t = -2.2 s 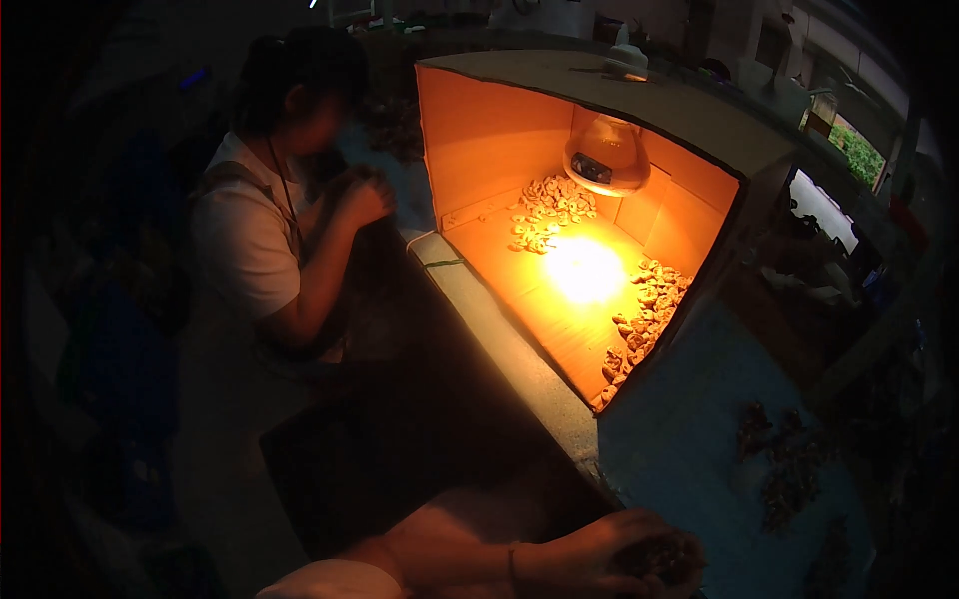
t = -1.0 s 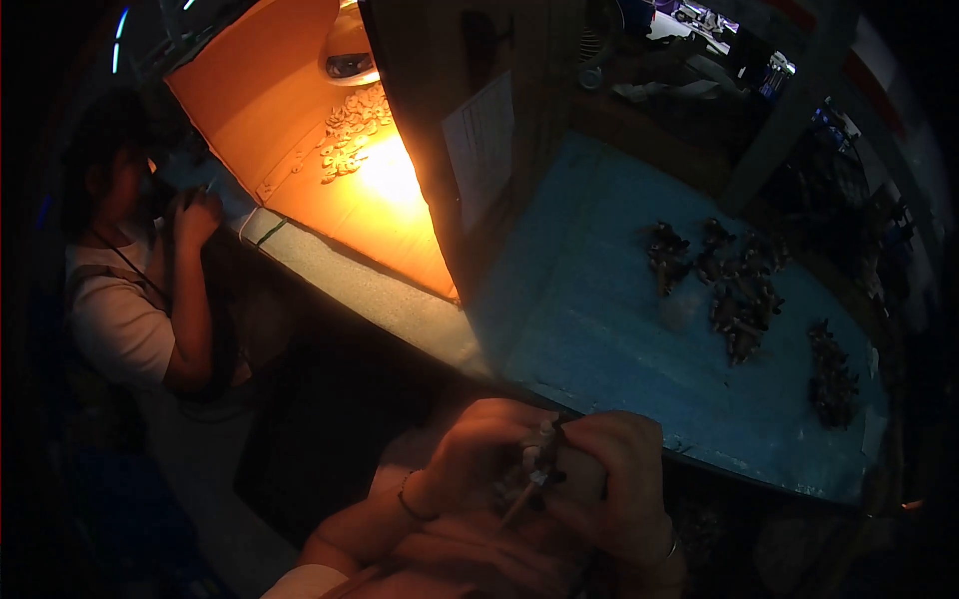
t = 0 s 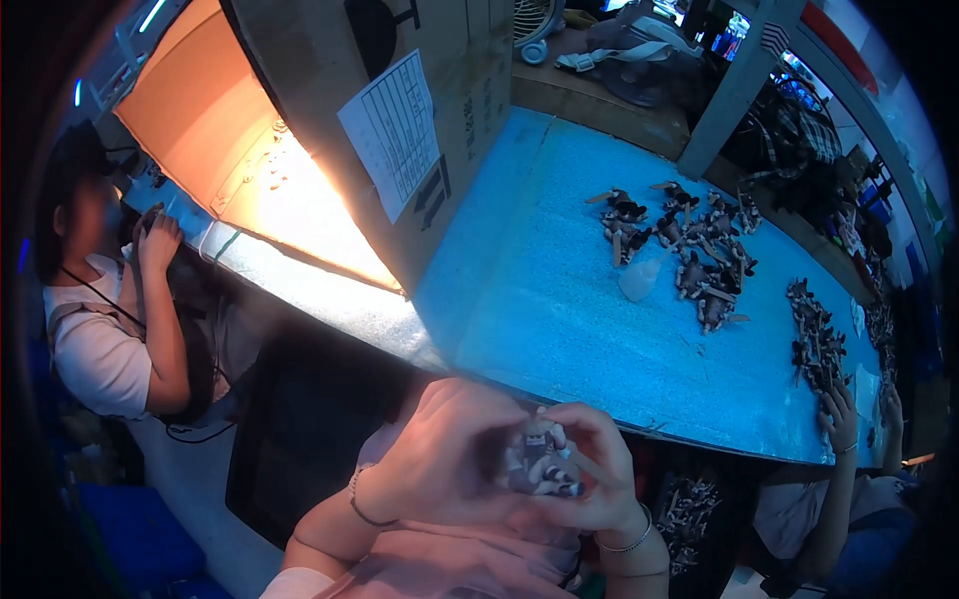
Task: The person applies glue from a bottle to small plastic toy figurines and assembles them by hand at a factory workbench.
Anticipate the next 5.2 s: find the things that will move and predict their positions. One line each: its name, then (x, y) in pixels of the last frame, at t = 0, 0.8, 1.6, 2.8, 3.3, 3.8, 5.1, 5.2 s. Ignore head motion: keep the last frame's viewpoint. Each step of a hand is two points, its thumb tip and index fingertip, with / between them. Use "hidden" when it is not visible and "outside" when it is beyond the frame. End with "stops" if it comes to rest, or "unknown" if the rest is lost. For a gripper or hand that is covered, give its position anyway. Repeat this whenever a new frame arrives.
brown and black toy figurine: (626, 241) (626, 241) (573, 213) (547, 323) (550, 373) (558, 385) (546, 382) (545, 379)
white plastic glue bottle: (640, 279) (640, 279) (640, 279) (662, 320) (728, 481) (716, 478) (731, 499) (731, 496)
left hand: (522, 492)/(520, 421) (596, 263)/(585, 248) (572, 222)/(552, 218) (541, 347)/(531, 303) (535, 386)/(523, 376) (544, 393)/(533, 392) (543, 406)/(533, 371) (541, 408)/(530, 369)
right hand: (527, 506)/(549, 412) (691, 535)/(716, 495) (654, 342)/(681, 298) (652, 334)/(659, 313) (712, 533)/(742, 452) (674, 508)/(717, 448) (712, 558)/(733, 473) (711, 556)/(736, 468)

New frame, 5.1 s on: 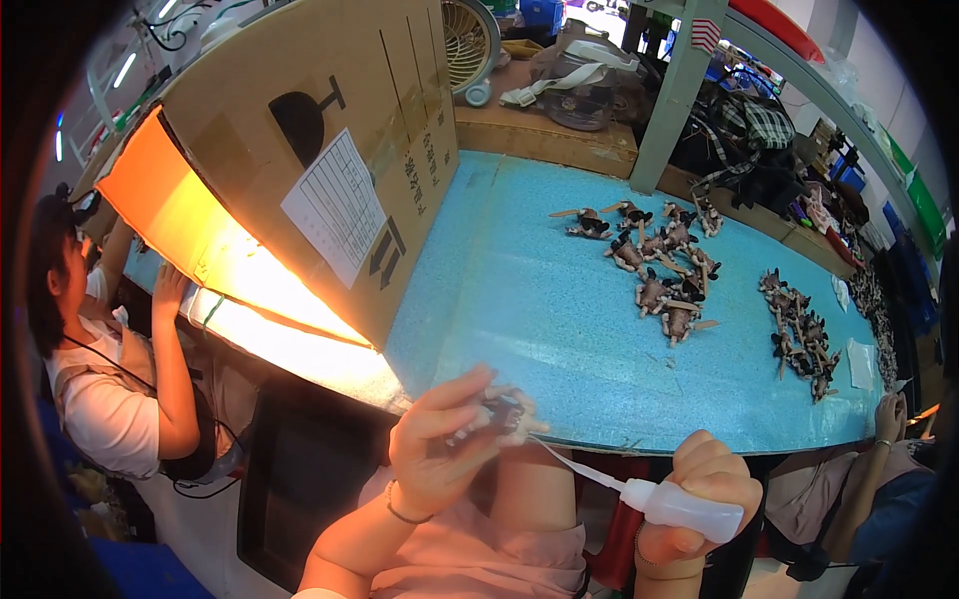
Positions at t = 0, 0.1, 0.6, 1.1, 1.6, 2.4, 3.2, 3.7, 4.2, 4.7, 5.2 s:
brown and black toy figurine: (494, 418) (493, 416) (490, 412) (491, 420) (491, 427) (415, 424) (222, 459) (274, 433) (428, 458) (476, 477) (474, 480)
white plastic glue bottle: (685, 511) (683, 509) (670, 510) (688, 500) (678, 505) (595, 333) hidden hidden (585, 325) stops
small beige figurine head: hidden hidden hidden hidden hidden hidden hidden (320, 386) (433, 438) (486, 456) (483, 463)
right hand: (668, 570)/(691, 484) (665, 568)/(692, 478) (640, 575)/(678, 484) (685, 557)/(696, 473) (673, 552)/(697, 470) (588, 344)/(599, 328) (352, 259)/(368, 247) (298, 376)/(284, 357) (455, 440)/(439, 417) (506, 456)/(498, 455) (503, 461)/(506, 467)

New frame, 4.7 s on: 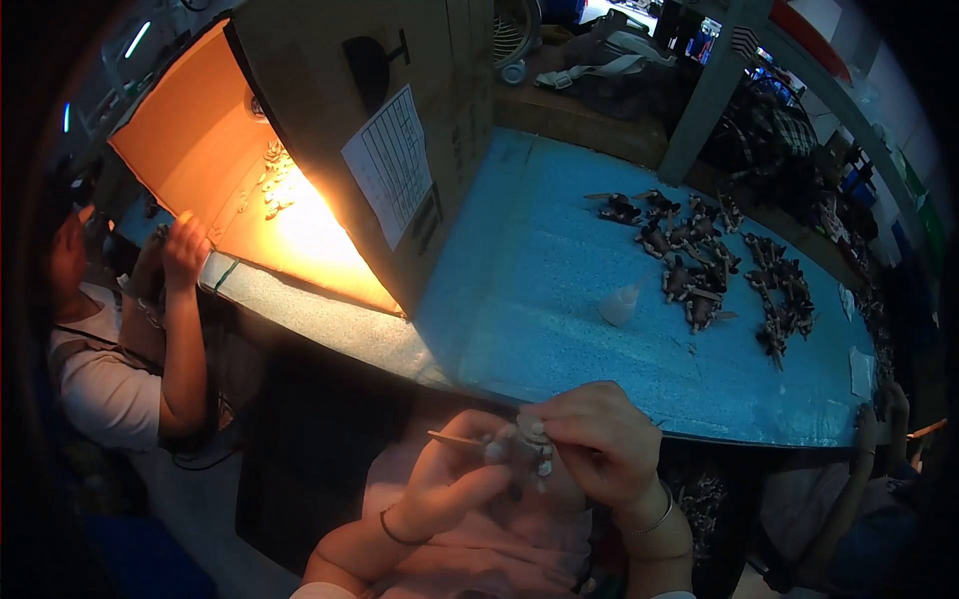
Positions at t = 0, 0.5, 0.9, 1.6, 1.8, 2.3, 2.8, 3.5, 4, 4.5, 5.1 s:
brown and black toy figurine: (518, 451) (518, 453) (502, 442) (511, 434) (509, 419) (572, 426) (592, 455) (591, 450) (599, 451) (595, 453) (689, 468)
small beige figurine head: (532, 428) (531, 436) (523, 428) (530, 411) (523, 397) (573, 399) (592, 427) (600, 423) (597, 425) (592, 430) (691, 452)
left hand: (498, 479)/(509, 434) (505, 482)/(507, 440) (511, 469)/(500, 427) (513, 445)/(506, 418) (511, 435)/(503, 408) (551, 456)/(540, 424) (567, 442)/(579, 414) (603, 506)/(589, 404) (572, 481)/(568, 396) (570, 491)/(567, 406) (647, 434)/(670, 391)
right hand: (549, 430)/(547, 428) (549, 434)/(557, 439) (555, 446)/(560, 426) (555, 437)/(559, 415) (542, 456)/(547, 406) (550, 462)/(588, 393) (578, 502)/(594, 411) (561, 490)/(597, 402) (597, 490)/(600, 404) (600, 488)/(592, 405) (671, 488)/(700, 447)

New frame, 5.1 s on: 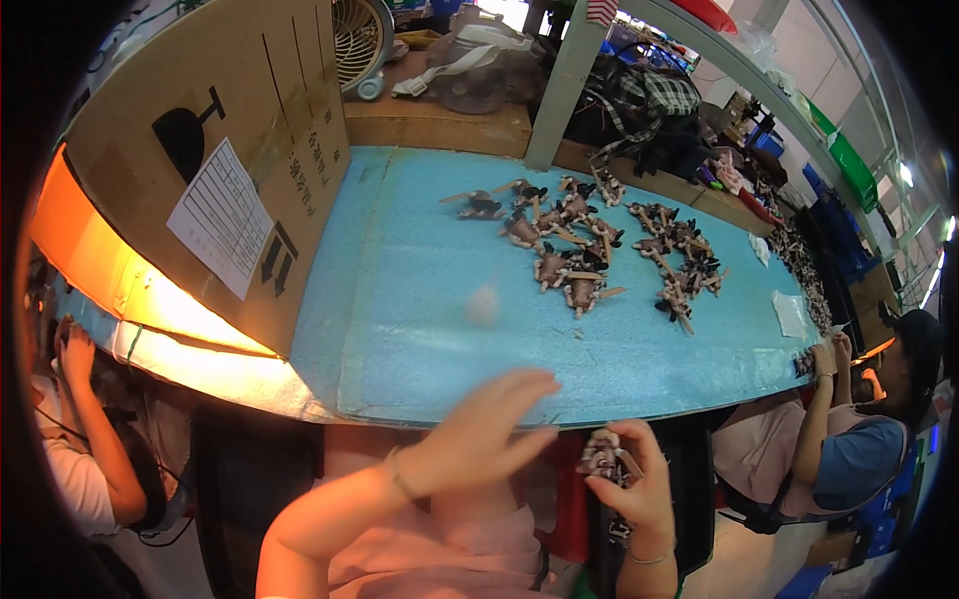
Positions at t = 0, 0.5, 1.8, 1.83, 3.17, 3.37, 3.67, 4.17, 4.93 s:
brown and black toy figurine: (583, 294) (588, 305) (425, 374) (423, 373) (387, 381) (390, 413) (414, 426) stops
brown and black toy figurine: (551, 268) (550, 280) (527, 312) (533, 308) (566, 299) stops
white plastic glue bottle: (482, 305) (482, 305) (482, 305) (482, 305) (553, 373) (605, 395) (607, 526) (576, 524) (585, 536)
left hand: (541, 434)/(555, 386) (592, 314)/(598, 295) (432, 400)/(434, 367) (428, 395)/(430, 362) (395, 395)/(394, 359) (413, 422)/(382, 385) (411, 432)/(386, 424) (426, 440)/(395, 431) (422, 442)/(389, 429)
right hand: (589, 479)/(611, 433) (644, 473)/(655, 452) (493, 335)/(509, 288) (504, 326)/(519, 279) (555, 385)/(567, 363) (623, 418)/(614, 373) (609, 561)/(637, 481) (566, 561)/(605, 490) (577, 578)/(609, 501)

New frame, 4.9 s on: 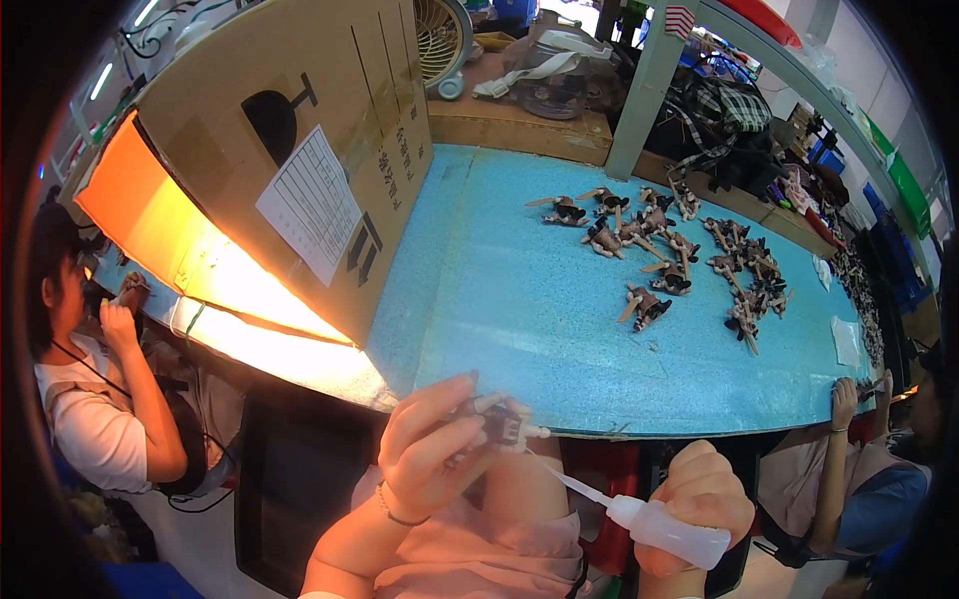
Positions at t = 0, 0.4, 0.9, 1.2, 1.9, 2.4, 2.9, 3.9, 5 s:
brown and black toy figurine: (498, 424) (487, 421) (483, 420) (486, 425) (480, 422) (476, 420) (388, 449) (287, 456) (445, 405)
white plastic glue bottle: (671, 532) (674, 526) (667, 523) (681, 510) (677, 512) (685, 453) (578, 286) hidden (557, 289)
left hand: (497, 437)/(471, 423) (489, 429)/(466, 407) stops
right hand: (640, 579)/(677, 506) (648, 580)/(684, 503) (641, 569)/(673, 496) (653, 577)/(684, 488) (656, 571)/(690, 484) (651, 475)/(692, 423) (561, 298)/(574, 280) (330, 270)/(337, 266) (515, 362)/(513, 350)

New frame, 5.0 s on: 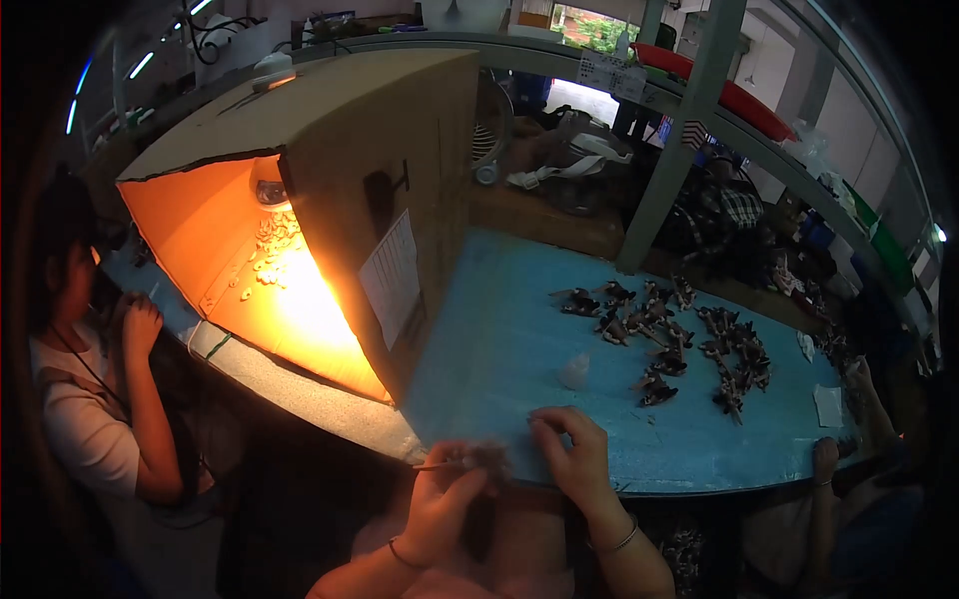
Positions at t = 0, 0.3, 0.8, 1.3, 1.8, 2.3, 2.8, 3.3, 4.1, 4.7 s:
brown and black toy figurine: (479, 460) (517, 467) (530, 483) (534, 483) (534, 485) (521, 477) (519, 469) (580, 485) (566, 481) (588, 472)
small beige figurine head: hidden (560, 431) (546, 456) (551, 466) (549, 475) (542, 457) (538, 449) (581, 464) (567, 461) (584, 451)
left hand: (478, 475)/(472, 445) (511, 483)/(510, 452) (521, 498)/(521, 471) (524, 502)/(525, 474) (528, 505)/(523, 474) (529, 491)/(515, 463) (532, 483)/(515, 460) (560, 470)/(570, 448) (581, 521)/(562, 448) (578, 511)/(557, 426)
right hand: (538, 428)/(537, 417) (567, 435)/(564, 419) (566, 458)/(566, 451) (571, 480)/(573, 461) (572, 482)/(569, 477) (559, 480)/(565, 466) (544, 492)/(552, 456) (565, 522)/(593, 456) (560, 511)/(571, 448) (596, 500)/(580, 438)

